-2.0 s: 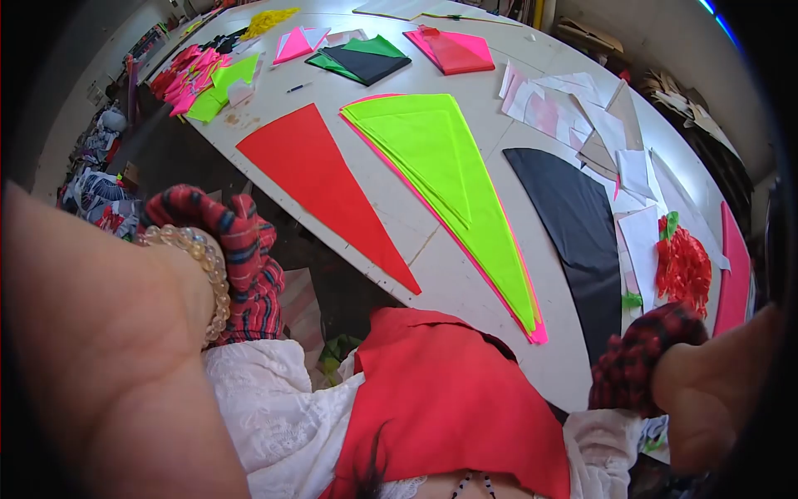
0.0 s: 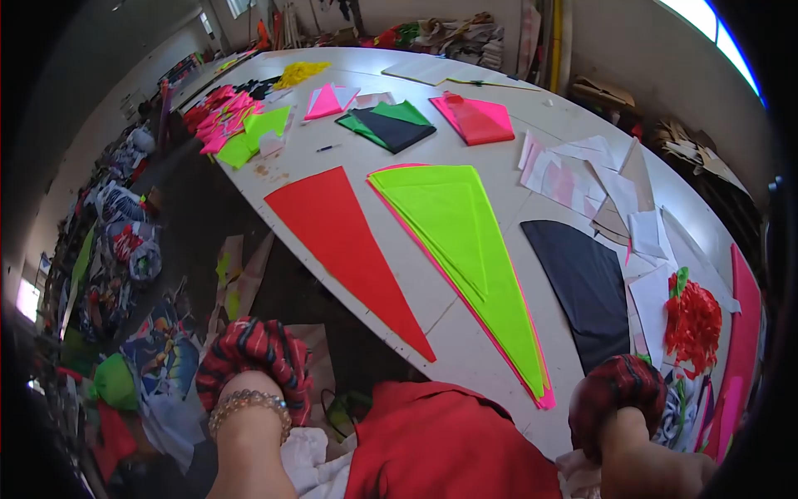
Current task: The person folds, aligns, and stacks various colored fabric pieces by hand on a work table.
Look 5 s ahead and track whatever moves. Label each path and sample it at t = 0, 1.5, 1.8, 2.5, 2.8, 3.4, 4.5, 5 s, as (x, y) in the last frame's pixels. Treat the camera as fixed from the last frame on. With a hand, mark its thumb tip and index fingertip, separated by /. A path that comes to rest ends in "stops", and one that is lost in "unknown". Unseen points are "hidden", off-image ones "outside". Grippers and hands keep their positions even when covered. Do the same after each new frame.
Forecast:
right hand: (596, 438)/(590, 428) (498, 362)/(491, 358) (486, 365)/(464, 352) unknown

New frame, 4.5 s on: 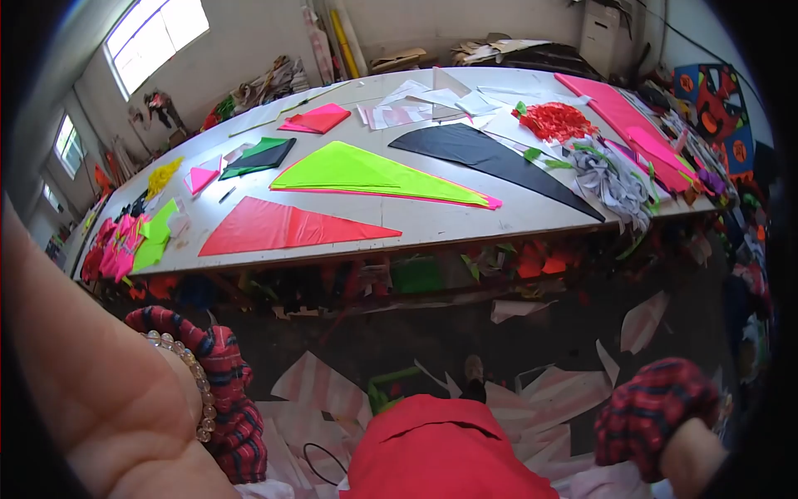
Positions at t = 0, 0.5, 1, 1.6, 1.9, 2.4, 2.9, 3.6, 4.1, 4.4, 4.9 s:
neon green and pink fabric stack: (368, 175) (368, 175) (368, 175) (368, 175) (368, 175) (348, 161) (330, 181) (333, 181) (380, 198) stops

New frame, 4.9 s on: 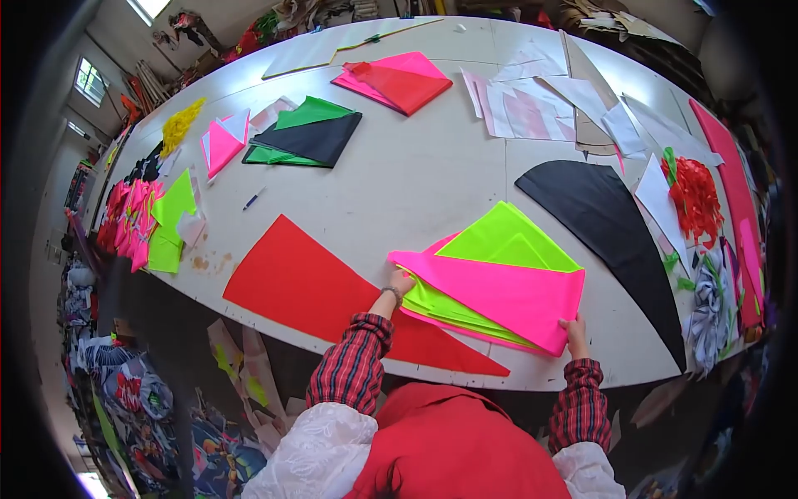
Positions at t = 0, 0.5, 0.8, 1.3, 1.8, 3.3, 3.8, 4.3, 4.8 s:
neon green and pink fabric stack: (495, 281) (495, 285) (489, 285) (489, 285) (490, 155) (510, 111) stops
long red fabric panel: (318, 293) (318, 293) (318, 293) (318, 293) (318, 293) (318, 293) (318, 293) (318, 293) (335, 308)
left hand: (416, 274)/(412, 278) (424, 271)/(415, 269) (423, 264)/(415, 259) (427, 265)/(423, 263) (438, 139)/(434, 143) (486, 336)/(488, 324) (513, 356)/(504, 345) (458, 378)/(449, 378) (417, 364)/(426, 360)
right hand: (563, 323)/(565, 313) (561, 322)/(570, 310) (562, 322)/(569, 314) (566, 319)/(574, 309) (570, 161)/(572, 152) (571, 357)/(576, 340) (619, 341)/(623, 327) (478, 348)/(476, 328) (448, 345)/(449, 341)

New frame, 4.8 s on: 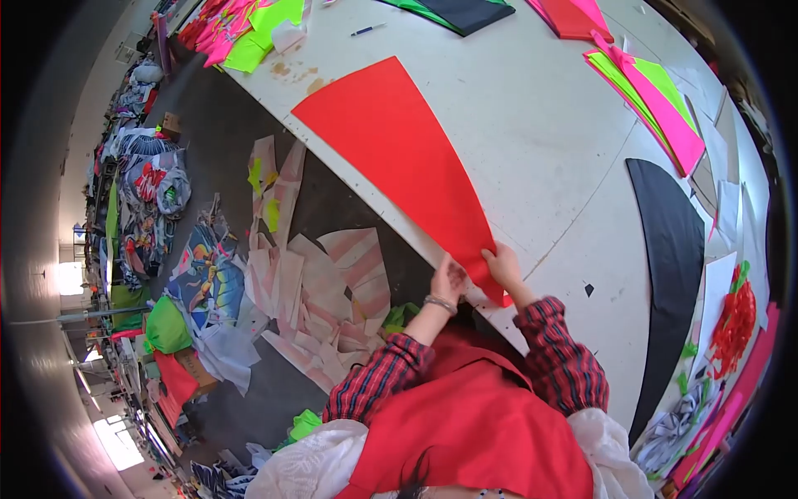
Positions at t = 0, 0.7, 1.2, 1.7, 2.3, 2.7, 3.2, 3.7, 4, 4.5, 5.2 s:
long red fabric panel: (397, 162) (643, 321) (678, 289) (675, 288) (668, 289) (603, 265) (572, 256) (561, 270) (620, 290) stops
long black fabric panel: (670, 256) (670, 256) (670, 256) (669, 185) (653, 179) (553, 148) (495, 133) (480, 127) (467, 128) stops
left hand: (448, 255)/(458, 258) (659, 225)/(653, 210) (660, 207)/(654, 205) (655, 201)/(640, 200) (640, 207)/(635, 206) (527, 186)/(520, 179) (458, 180)/(448, 171) (504, 189)/(489, 171) (633, 270)/(632, 247) (704, 294)/(703, 282) (712, 302)/(713, 295)
right hand: (489, 255)/(490, 252) (654, 431)/(655, 428) (656, 417)/(657, 414) (655, 414)/(662, 409) (652, 413)/(656, 408) (640, 380)/(644, 376) (631, 382)/(631, 383) (703, 350)/(708, 342) (721, 317)/(727, 308) (709, 313)/(715, 306) (716, 310)/(716, 311)

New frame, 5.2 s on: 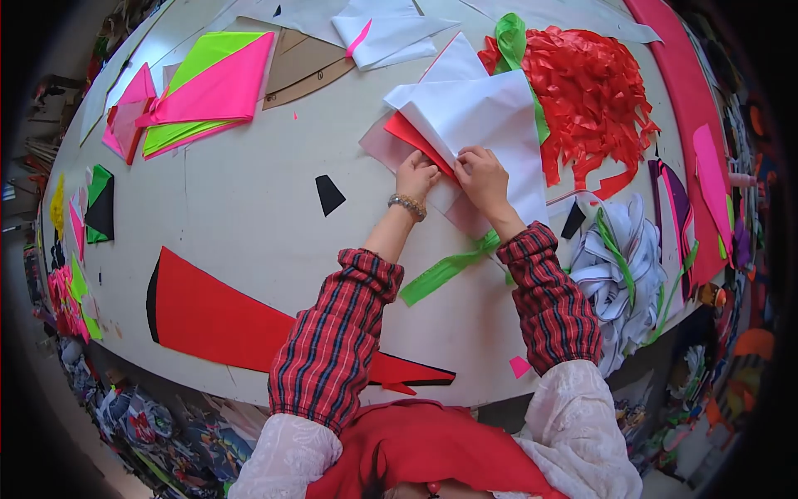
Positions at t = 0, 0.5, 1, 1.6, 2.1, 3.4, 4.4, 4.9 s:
long red fabric panel: (249, 327) (249, 327) (249, 327) (249, 327) (249, 327) (249, 327) (249, 327) (219, 339)
long black fabric panel: (152, 299) (152, 299) (152, 299) (152, 299) (152, 299) (152, 299) (152, 299) (142, 338)
small red fabric triangle: (414, 137) (427, 129) (434, 112) (242, 313) (195, 390) (157, 376) (168, 395) (168, 395)
white triangular fabric pieces: (480, 125) (489, 130) (488, 124) (467, 127) (524, 93) (476, 124) stops
left hand: (434, 167)/(431, 152) (438, 147)/(431, 155) (443, 143)/(432, 148) (264, 274)/(267, 272) (209, 393)/(204, 380) (194, 360)/(190, 353) (249, 399)/(249, 392) (251, 406)/(252, 399)
right hand: (461, 162)/(464, 163) (463, 166)/(467, 145) (460, 170)/(464, 144) (475, 159)/(474, 153) (516, 116)/(489, 87) (242, 349)/(243, 341) (396, 382)/(401, 367) (375, 389)/(382, 376)

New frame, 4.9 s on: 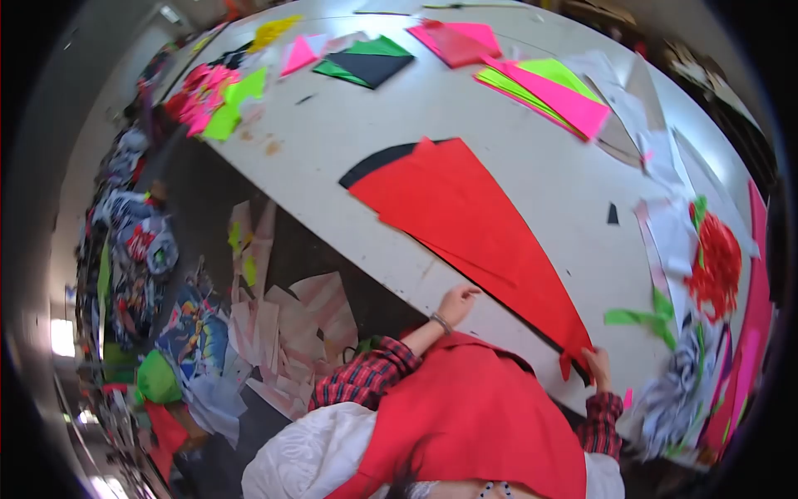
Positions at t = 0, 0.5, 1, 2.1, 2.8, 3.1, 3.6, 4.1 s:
long red fabric panel: (474, 231) (429, 198) (431, 191) (309, 117) (292, 105) (301, 100) stops
long black fabric panel: (374, 162) (371, 158) (431, 211) (305, 127) (292, 114) (300, 109) stops
small red fabric triangle: (446, 218) (417, 195) (416, 155) (275, 86) (263, 75) (270, 78) hidden hidden
left hand: (472, 298)/(479, 293) (481, 272)/(476, 256) (430, 229)/(428, 243) (271, 114)/(267, 111) (235, 177)/(233, 181) (266, 156)/(268, 152) (430, 310)/(439, 310) (549, 375)/(554, 376)
right hand: (580, 345)/(583, 341) (501, 184)/(496, 187) (490, 238)/(492, 237) (323, 129)/(328, 129) (302, 110)/(309, 110) (322, 146)/(324, 148) (427, 375)/(406, 376) (526, 449)/(509, 446)

